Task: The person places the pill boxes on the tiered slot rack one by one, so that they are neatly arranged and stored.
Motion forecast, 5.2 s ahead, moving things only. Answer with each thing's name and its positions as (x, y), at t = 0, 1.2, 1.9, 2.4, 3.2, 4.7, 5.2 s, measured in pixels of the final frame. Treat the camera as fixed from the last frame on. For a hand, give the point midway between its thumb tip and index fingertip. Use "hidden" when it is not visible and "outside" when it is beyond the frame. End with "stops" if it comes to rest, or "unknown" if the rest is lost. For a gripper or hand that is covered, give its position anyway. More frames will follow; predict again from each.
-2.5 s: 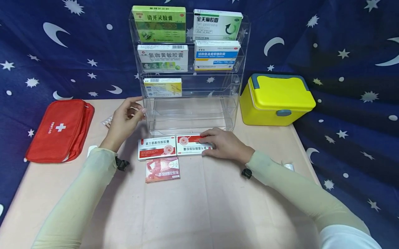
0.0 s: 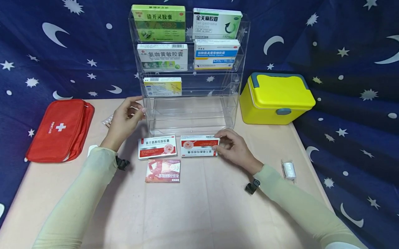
white and red pill box: (199, 146) (209, 78) (212, 80) (214, 82) stops
right hand: (219, 143) (228, 69) (234, 74) (233, 75) (184, 161) (175, 163) (176, 170)

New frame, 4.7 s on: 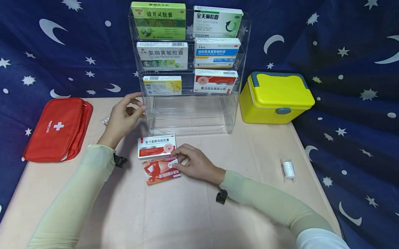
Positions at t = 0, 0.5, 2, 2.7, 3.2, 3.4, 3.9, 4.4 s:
pink and orange pill box: (161, 170) (161, 173) (165, 105) stops
white and red pill box: (157, 147) (157, 147) (157, 147) (157, 147) (157, 147) (158, 147) (161, 154) (160, 156)
right hand: (175, 163) (176, 169) (180, 102) (183, 106) (171, 151) (172, 156) (177, 150) (177, 150)

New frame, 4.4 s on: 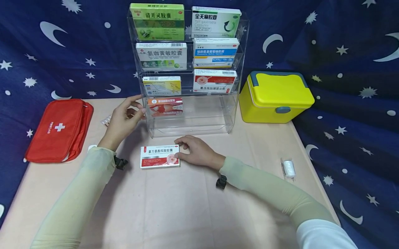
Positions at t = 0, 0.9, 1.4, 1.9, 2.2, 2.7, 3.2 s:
white and red pill box: (160, 156) (162, 152) (161, 155) (170, 142) (197, 103) (207, 99) (208, 101)
right hand: (177, 150) (178, 147) (178, 156) (191, 142) (219, 104) (226, 93) (227, 96)

